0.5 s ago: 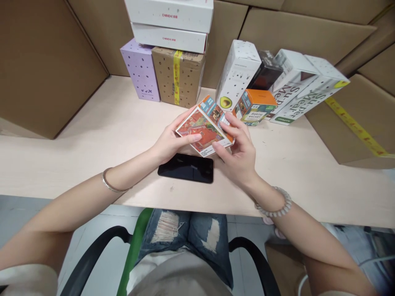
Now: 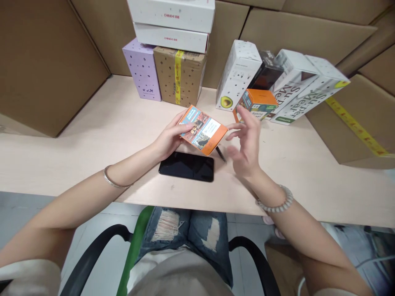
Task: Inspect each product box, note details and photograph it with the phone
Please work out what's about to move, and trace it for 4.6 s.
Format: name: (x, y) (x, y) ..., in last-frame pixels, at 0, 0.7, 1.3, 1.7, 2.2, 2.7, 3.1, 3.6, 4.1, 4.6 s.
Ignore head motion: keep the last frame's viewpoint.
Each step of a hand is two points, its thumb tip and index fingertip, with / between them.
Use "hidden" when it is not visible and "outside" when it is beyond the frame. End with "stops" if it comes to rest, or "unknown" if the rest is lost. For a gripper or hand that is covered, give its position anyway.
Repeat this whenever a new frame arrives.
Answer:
small orange illustrated box: (202, 130) (194, 125) (199, 130) (194, 123) (191, 121) (185, 115) stops
black pen: (220, 154) (232, 129) (253, 160) (260, 130) (218, 145) (210, 138) (210, 138) (210, 138) (210, 138) hidden
black smartphone: (187, 167) (187, 167) (187, 167) (187, 167) (187, 167) (187, 166) (194, 154) (233, 120) (229, 122) (228, 123)
left hand: (196, 125)/(197, 116) (191, 120)/(188, 111) (198, 128)/(189, 108) (194, 120)/(184, 104) (191, 119)/(182, 102) (185, 111)/(174, 97) (184, 110)/(173, 97) (182, 116)/(172, 96) stops
right hand: (225, 147)/(237, 109) (224, 129)/(227, 140) (215, 144)/(219, 150) (234, 122)/(238, 140) (215, 150)/(229, 160) (190, 182)/(189, 159) (199, 171)/(199, 140) (216, 157)/(248, 116) (213, 160)/(243, 116) (216, 158)/(243, 118)

